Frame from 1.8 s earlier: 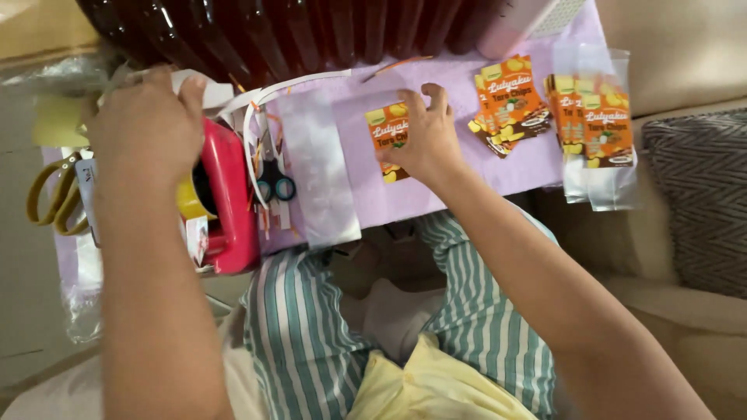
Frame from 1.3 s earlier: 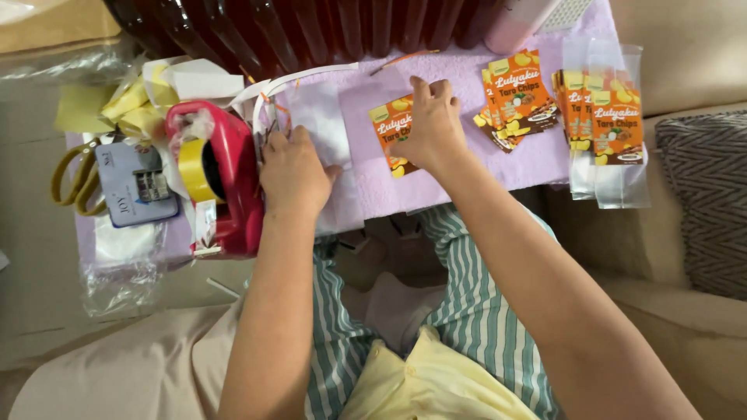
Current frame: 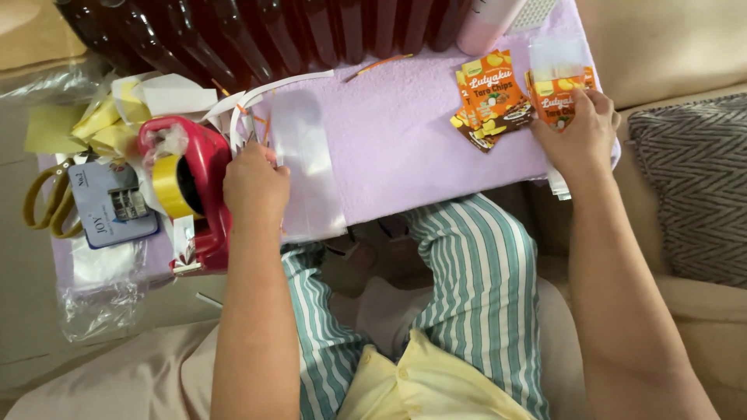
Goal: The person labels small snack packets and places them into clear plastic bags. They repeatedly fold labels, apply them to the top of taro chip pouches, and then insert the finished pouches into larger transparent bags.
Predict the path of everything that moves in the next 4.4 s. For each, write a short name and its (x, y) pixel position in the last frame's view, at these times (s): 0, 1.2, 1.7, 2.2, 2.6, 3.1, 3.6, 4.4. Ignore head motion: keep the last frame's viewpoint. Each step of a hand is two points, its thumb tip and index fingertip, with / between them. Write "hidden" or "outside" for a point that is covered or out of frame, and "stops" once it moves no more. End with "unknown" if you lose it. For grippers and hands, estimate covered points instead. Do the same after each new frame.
clear plastic bag: (307, 161) (379, 147) (388, 145) stops
orange taro chips label: (493, 91) (504, 84) (505, 71) (417, 102) (397, 129) (407, 135) (406, 128) (407, 122)
left hand: (281, 169)/(272, 161) (378, 149)/(350, 103) (392, 114)/(388, 91) (385, 89)/(384, 71) (368, 106)/(374, 102) (373, 114)/(380, 117) (375, 108)/(378, 111) (371, 108)/(373, 108)
right hand: (536, 122)/(574, 93) (511, 91)/(519, 105) (522, 78)/(518, 75) (444, 93)/(437, 96) (373, 102)/(380, 94) (383, 123)/(391, 110) (382, 113)/(388, 105) (393, 106)/(393, 99)

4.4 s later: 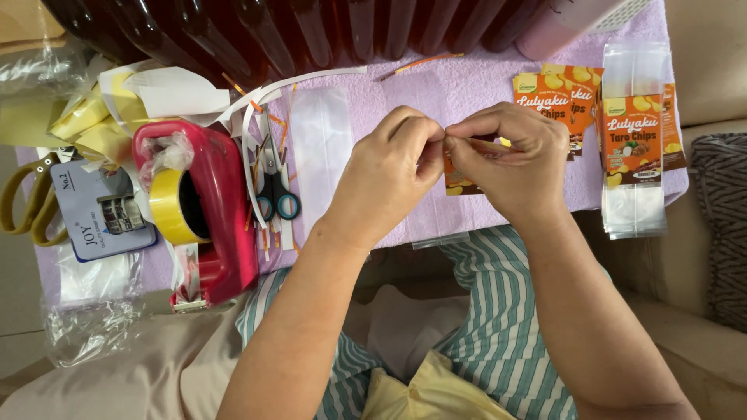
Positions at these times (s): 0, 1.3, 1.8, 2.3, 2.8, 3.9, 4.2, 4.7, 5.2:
orange taro chips label: (476, 163) (484, 186) (487, 185) (486, 183) (419, 99) (464, 84) (435, 115) (434, 153) (426, 157)
white label backing paper: hidden hidden hidden hidden (419, 96) (441, 63) hidden hidden hidden
left hand: (429, 137)/(433, 141) (443, 162)/(443, 171) (441, 172)/(442, 179) (447, 164)/(442, 173) (448, 146)/(446, 146) (461, 130)/(446, 87) (416, 112)/(419, 95) (414, 150)/(409, 154) (408, 178)/(401, 155)
right hand: (454, 134)/(456, 127) (447, 170)/(459, 159) (452, 174)/(458, 163) (450, 169)/(456, 154) (451, 132)/(450, 111) (479, 103)/(459, 87) (457, 122)/(468, 75) (441, 141)/(452, 155) (437, 158)/(462, 121)

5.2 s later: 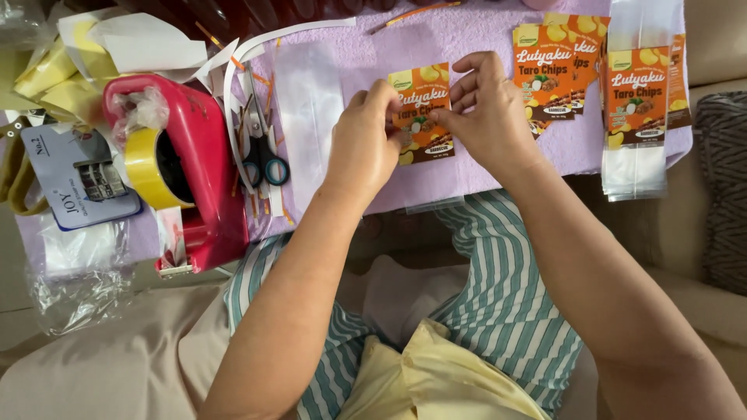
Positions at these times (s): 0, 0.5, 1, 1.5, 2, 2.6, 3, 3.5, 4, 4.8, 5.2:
clear plastic bag: (419, 120) (419, 120) (419, 120) (419, 120) (419, 120) (419, 120) (419, 120) (419, 120) (415, 121) (635, 69) (645, 102)
orange taro chips label: (420, 114) (419, 115) (420, 115) (420, 115) (422, 115) (416, 98) (416, 99) (412, 122) (415, 121) (637, 66) (645, 103)
white label backing paper: hidden hidden hidden hidden hidden (404, 122) (428, 132) (320, 93) (90, 30) (76, 36) (76, 36)
left hand: (402, 138)/(394, 113) (403, 135)/(403, 97) (403, 136)/(402, 96) (402, 136)/(403, 94) (389, 144)/(402, 99) (390, 143)/(398, 123) (391, 153)/(403, 152) (310, 110)/(320, 102) (113, 55)/(105, 79) (330, 161)/(279, 127) (318, 160)/(283, 137)
right hand: (431, 116)/(459, 74) (431, 117)/(439, 94) (430, 114)/(435, 88) (433, 113)/(435, 88) (437, 114)/(424, 73) (414, 93)/(413, 83) (408, 94)/(414, 85) (374, 135)/(415, 101) (397, 146)/(427, 56) (655, 60)/(673, 24) (659, 102)/(680, 50)

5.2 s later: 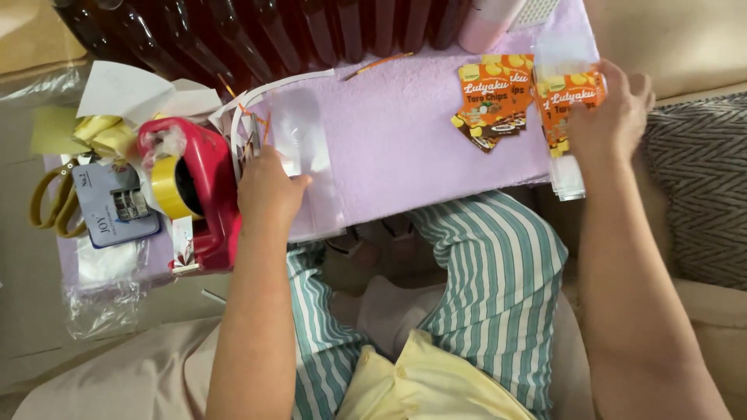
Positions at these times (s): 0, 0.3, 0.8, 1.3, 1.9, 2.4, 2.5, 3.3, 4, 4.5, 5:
clear plastic bag: (306, 161) (318, 157) (374, 147) (377, 137) stops
orange taro chips label: (487, 100) (487, 100) (488, 97) (445, 111) (408, 140) (409, 139) (409, 139) (415, 134) (413, 138) stops
left hand: (305, 178)/(277, 162) (307, 160)/(311, 164) (374, 150)/(351, 108) (369, 108)/(359, 86) (365, 111)/(373, 111) (365, 113)/(371, 118) (365, 113)/(371, 118) (369, 114)/(368, 117) (365, 111)/(367, 118) stops
right hand: (582, 112)/(589, 71) (484, 102)/(505, 58) (482, 108)/(503, 60) (452, 81)/(451, 78) (369, 111)/(380, 104) (375, 121)/(386, 112) (375, 121)/(385, 112) (386, 112)/(388, 108) stops

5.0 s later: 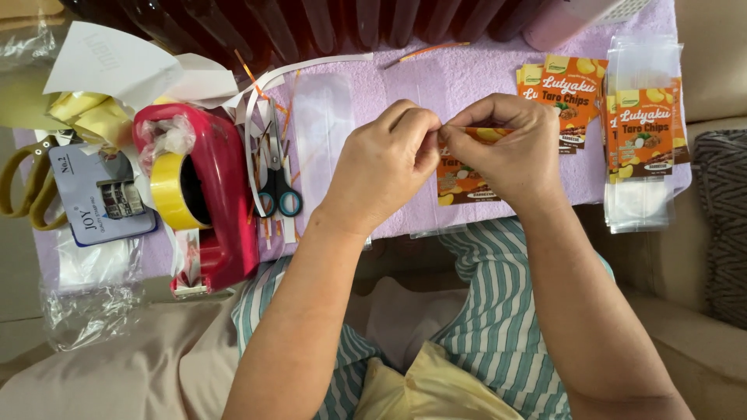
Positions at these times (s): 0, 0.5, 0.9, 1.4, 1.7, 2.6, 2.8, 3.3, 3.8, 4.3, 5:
orange taro chips label: (470, 165) (473, 168) (481, 173) (477, 168) (474, 168) (474, 171) (477, 172) (490, 184) (494, 186) (489, 182) (453, 120)
left hand: (424, 127)/(430, 136) (427, 131)/(430, 143) (435, 138)/(439, 152) (435, 137)/(436, 144) (429, 134)/(432, 141) (429, 133)/(431, 145) (432, 134)/(435, 149) (437, 160)/(446, 169) (437, 169)/(451, 172) (436, 158)/(442, 167) (425, 124)/(424, 133)
right hand: (449, 130)/(453, 125) (446, 136)/(450, 131) (452, 145)/(459, 139) (444, 141)/(451, 135) (445, 137)/(452, 131) (445, 141)/(452, 138) (448, 144)/(455, 139) (457, 160)/(461, 152) (455, 168)/(459, 160) (454, 160)/(457, 151) (439, 118)/(506, 45)

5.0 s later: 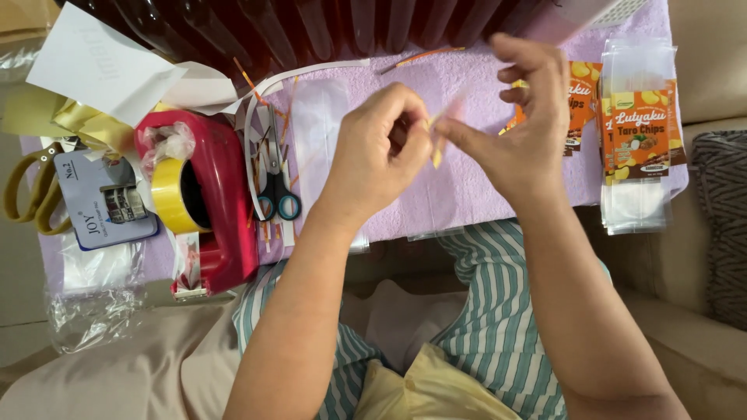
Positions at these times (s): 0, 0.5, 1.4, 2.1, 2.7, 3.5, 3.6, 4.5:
orange taro chips label: (446, 123) (409, 87) (445, 87) (425, 145) stops
left hand: (419, 127)/(418, 136) (417, 119)/(418, 128) (415, 105)/(422, 83) (412, 132)/(404, 141) (396, 163)/(399, 145) (407, 165)/(406, 133) stops
right hand: (433, 121)/(495, 49) (439, 113)/(431, 101) (459, 106)/(441, 91) (429, 127)/(445, 144) (429, 151)/(451, 114) (439, 154)/(435, 127) stops

